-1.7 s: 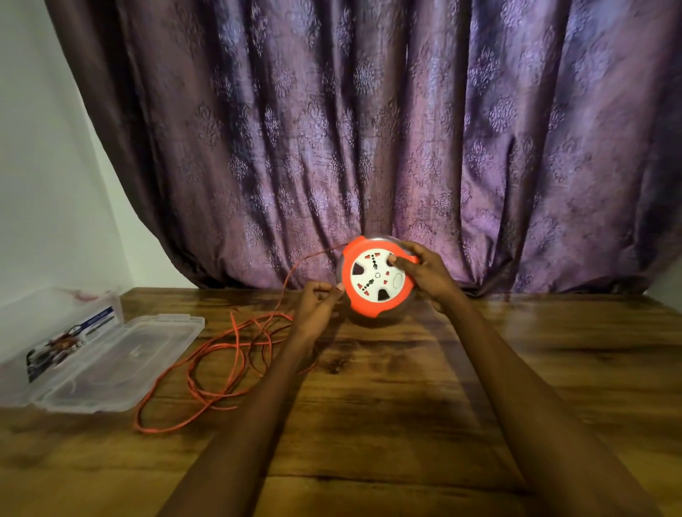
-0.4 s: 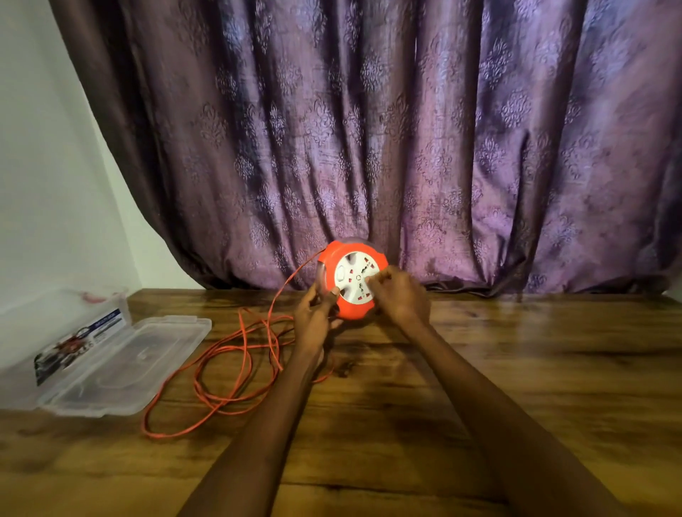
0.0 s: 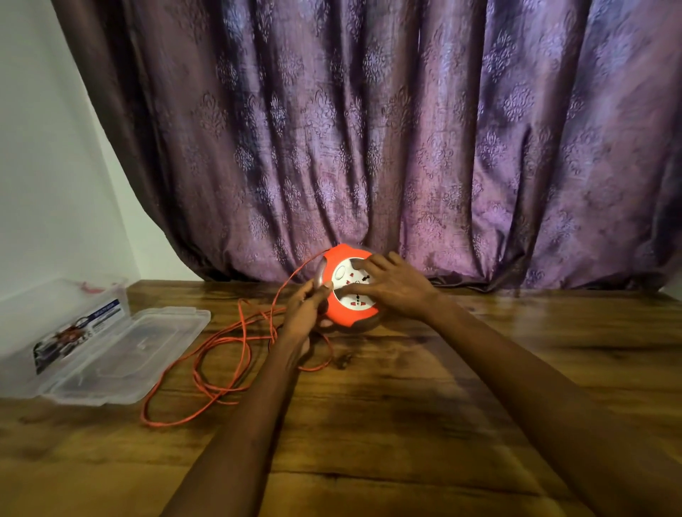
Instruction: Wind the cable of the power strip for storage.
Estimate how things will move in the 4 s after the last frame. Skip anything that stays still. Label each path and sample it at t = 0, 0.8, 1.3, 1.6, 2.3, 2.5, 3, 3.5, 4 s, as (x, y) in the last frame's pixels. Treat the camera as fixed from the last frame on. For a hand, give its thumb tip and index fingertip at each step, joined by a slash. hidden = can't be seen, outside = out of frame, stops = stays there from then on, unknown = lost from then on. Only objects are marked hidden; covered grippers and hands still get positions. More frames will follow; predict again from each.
round orange and white power strip reel with cable: (351, 285) (345, 274) (358, 275) (357, 273) (353, 281) (363, 274) (342, 285) (360, 276) (343, 283)
left hand: (333, 287)/(335, 283) (328, 279)/(324, 271) (342, 283)/(333, 265) (343, 285)/(329, 263) (336, 285)/(339, 278) (348, 281)/(335, 263) (320, 284)/(323, 277) (346, 286)/(336, 266) (319, 283)/(322, 277)
right hand: (370, 293)/(344, 287) (372, 288)/(352, 274) (351, 287)/(361, 256) (361, 258)/(357, 281) (363, 299)/(348, 270) (353, 260)/(362, 272) (360, 296)/(340, 283) (351, 282)/(370, 259) (363, 294)/(347, 282)

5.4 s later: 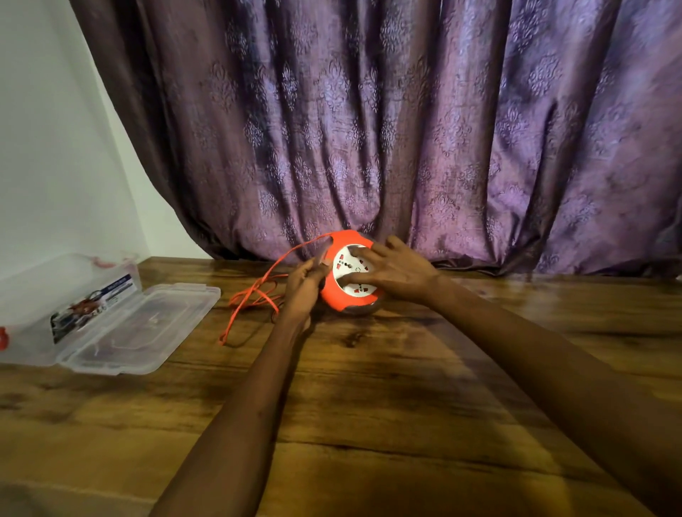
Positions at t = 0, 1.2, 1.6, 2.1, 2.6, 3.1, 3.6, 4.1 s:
round orange and white power strip reel with cable: (353, 271) (395, 236) (392, 236) (389, 241) (402, 233) (399, 237) (370, 237) (362, 242)
left hand: (330, 266)/(334, 260) (375, 290)/(382, 306) (367, 253)/(345, 254) (312, 258)/(317, 256) (248, 274)/(251, 278) (240, 288)/(224, 279) (353, 263)/(351, 258) (348, 264)/(342, 253)
right hand: (369, 278)/(344, 277) (385, 249)/(402, 224) (385, 257)/(392, 226) (382, 259)/(393, 231) (391, 245)/(409, 217) (385, 239)/(406, 220) (361, 255)/(374, 225) (370, 231)/(362, 255)

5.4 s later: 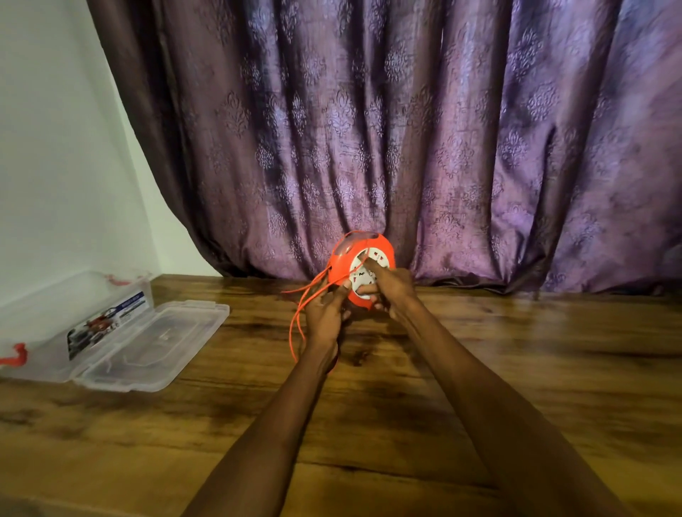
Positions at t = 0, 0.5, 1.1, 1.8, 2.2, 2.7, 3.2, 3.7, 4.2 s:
round orange and white power strip reel with cable: (363, 269) (360, 276) (368, 290) (374, 269) (363, 268) (350, 282) (362, 269) (345, 269) (350, 280)
left hand: (351, 284)/(348, 286) (335, 281)/(340, 281) (283, 280)/(287, 278) (324, 272)/(336, 289) (348, 285)/(343, 282) (328, 279)/(330, 278) (348, 280)/(337, 264) (325, 279)/(320, 273) (333, 279)/(334, 274)
right hand: (363, 257)/(365, 281) (380, 266)/(384, 262) (390, 286)/(395, 266) (396, 261)/(407, 250) (389, 262)/(397, 254) (375, 298)/(347, 280) (353, 274)/(370, 250) (366, 269)/(366, 264) (370, 292)/(347, 271)

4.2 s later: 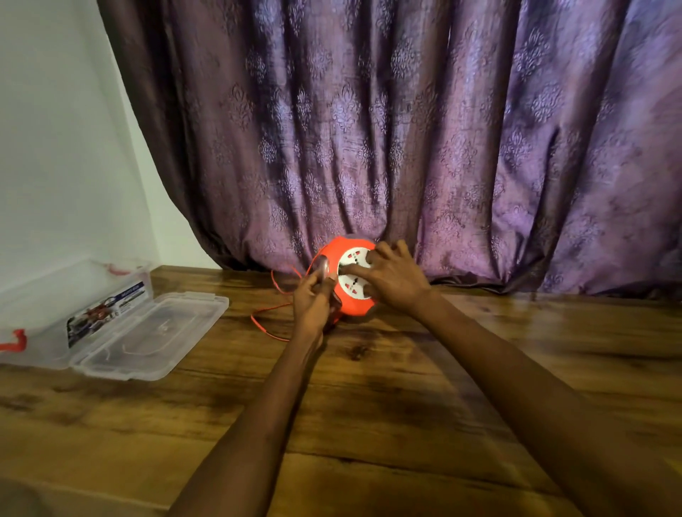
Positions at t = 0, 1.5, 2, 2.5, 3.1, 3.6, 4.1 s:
round orange and white power strip reel with cable: (351, 275) (364, 283) (376, 280) (391, 265) (375, 254) (354, 266) (355, 269)
left hand: (333, 273)/(335, 269) (322, 277)/(322, 273) (337, 283)/(341, 282) (290, 282)/(293, 281) (346, 273)/(343, 274) (333, 277)/(328, 271) (334, 280)/(329, 271)
right hand: (370, 288)/(348, 266) (382, 271)/(386, 253) (393, 278)/(394, 249) (406, 265)/(414, 239) (398, 244)/(403, 231) (382, 266)/(370, 238) (370, 281)/(350, 264)

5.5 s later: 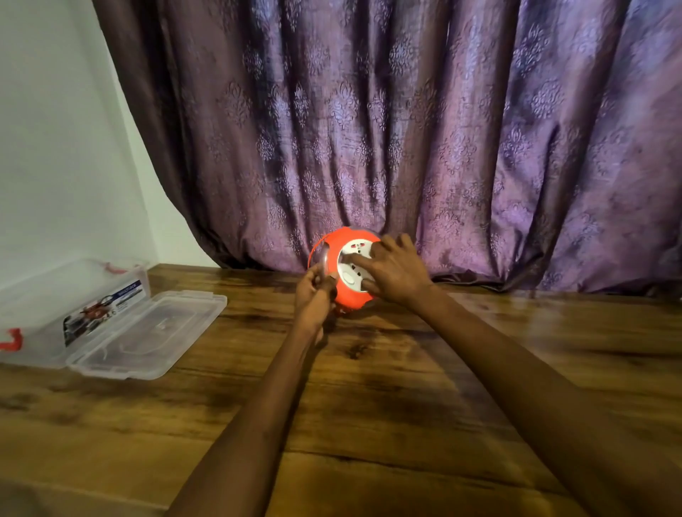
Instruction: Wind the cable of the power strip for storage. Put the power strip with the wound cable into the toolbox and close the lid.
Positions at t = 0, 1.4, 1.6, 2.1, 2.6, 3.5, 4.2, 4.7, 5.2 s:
round orange and white power strip reel with cable: (352, 268) (352, 265) (356, 259) (358, 269) (361, 276) (268, 283) (252, 274) (364, 200) (419, 261)
clear plastic toolbox with red latches: (75, 312) (75, 312) (75, 312) (75, 312) (75, 312) (75, 312) (86, 270) (339, 273) (399, 296)
left hand: (334, 277)/(333, 268) (335, 275)/(328, 264) (341, 278)/(331, 270) (336, 278)/(328, 267) (339, 282)/(330, 271) (145, 284)/(133, 280) (64, 288)/(60, 290) (291, 279)/(290, 276) (350, 292)/(348, 288)
right hand: (365, 282)/(347, 255) (371, 276)/(347, 258) (353, 274)/(354, 239) (341, 273)/(361, 246) (353, 275)/(369, 261) (290, 275)/(292, 282) (282, 268)/(285, 276) (387, 207)/(393, 204) (428, 246)/(427, 238)

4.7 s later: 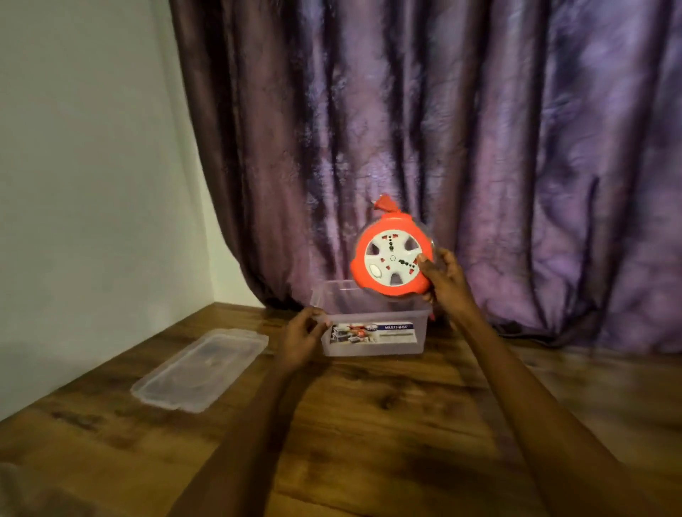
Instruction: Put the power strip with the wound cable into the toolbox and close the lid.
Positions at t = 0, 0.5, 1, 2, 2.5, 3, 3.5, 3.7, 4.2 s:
round orange and white power strip reel with cable: (392, 256) (450, 313) (433, 332) (428, 340) stops
clear plastic toolbox with red latches: (372, 321) (431, 347) stops
clear plastic lid: (204, 369) (204, 369) (204, 369) (204, 369) (205, 366) (364, 291) (430, 278) (442, 278) (428, 318)
left hand: (327, 324)/(326, 321) (383, 339)/(381, 335) (382, 342)/(379, 336) (314, 347)/(297, 331) (256, 361)/(242, 355) (346, 329)/(360, 303) (357, 279)/(353, 259) (362, 275)/(368, 267) (355, 297)/(369, 314)
right hand: (419, 258)/(425, 255) (463, 296)/(463, 288) (441, 314)/(447, 307) (415, 316)/(412, 305) (378, 334)/(371, 327) (431, 306)/(416, 276) (490, 292)/(492, 282) (508, 274)/(518, 274) (495, 319)/(487, 319)

